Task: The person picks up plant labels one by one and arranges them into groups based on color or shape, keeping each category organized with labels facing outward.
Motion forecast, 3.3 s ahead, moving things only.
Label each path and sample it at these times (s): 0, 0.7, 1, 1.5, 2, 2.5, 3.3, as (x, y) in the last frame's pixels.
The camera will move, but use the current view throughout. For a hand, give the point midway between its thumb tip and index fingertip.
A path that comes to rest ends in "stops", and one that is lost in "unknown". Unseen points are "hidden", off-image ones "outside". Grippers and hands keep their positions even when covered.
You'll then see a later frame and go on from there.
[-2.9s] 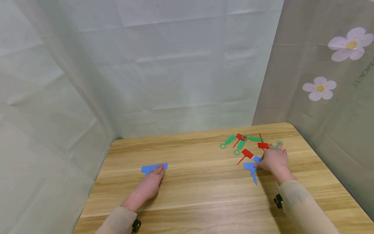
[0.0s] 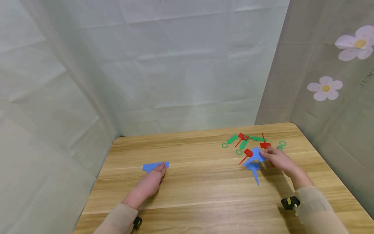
blue T-shaped plant label: (255, 156) (249, 158) (247, 158) (242, 158) (233, 158) (224, 159) (210, 162)
right hand: (257, 156) (248, 155) (247, 154) (242, 153) (233, 156) (223, 154) (208, 155)

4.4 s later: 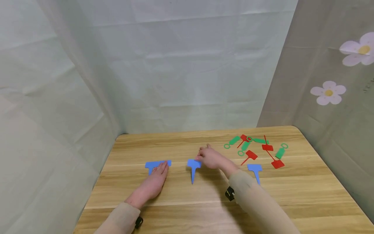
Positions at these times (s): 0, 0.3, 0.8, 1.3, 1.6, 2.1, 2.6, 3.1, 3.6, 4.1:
blue T-shaped plant label: (193, 167) (187, 166) (181, 165) (180, 165) stops
right hand: (190, 160) (183, 159) (176, 157) (175, 157) (175, 158) (174, 157) (173, 158) stops

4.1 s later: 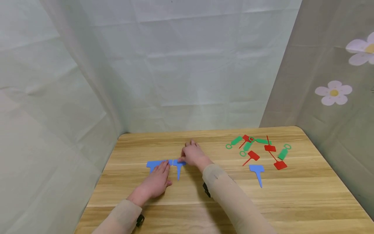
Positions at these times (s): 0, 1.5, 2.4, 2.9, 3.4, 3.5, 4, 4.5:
left hand: (164, 174) (173, 171) stops
right hand: (174, 161) (195, 154) (227, 155) (248, 156) (254, 158) (254, 159) (257, 162) (256, 162)

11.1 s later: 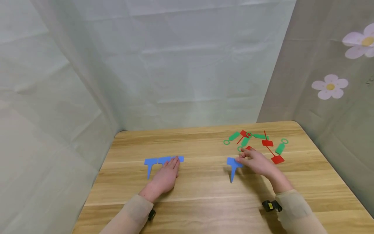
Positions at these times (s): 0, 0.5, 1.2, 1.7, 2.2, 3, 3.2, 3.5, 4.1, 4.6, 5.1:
blue T-shaped plant label: (234, 166) (219, 164) (203, 161) (193, 160) stops
right hand: (232, 162) (217, 159) (200, 154) (190, 153) stops

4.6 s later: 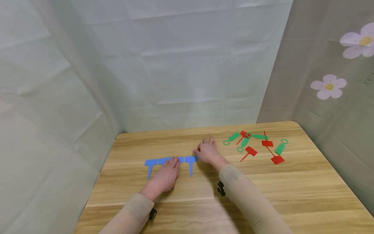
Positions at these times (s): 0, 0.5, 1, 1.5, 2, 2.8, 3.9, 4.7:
right hand: (189, 153) (189, 153) (190, 152) (197, 150) (211, 155) (225, 165) (246, 160) (246, 156)

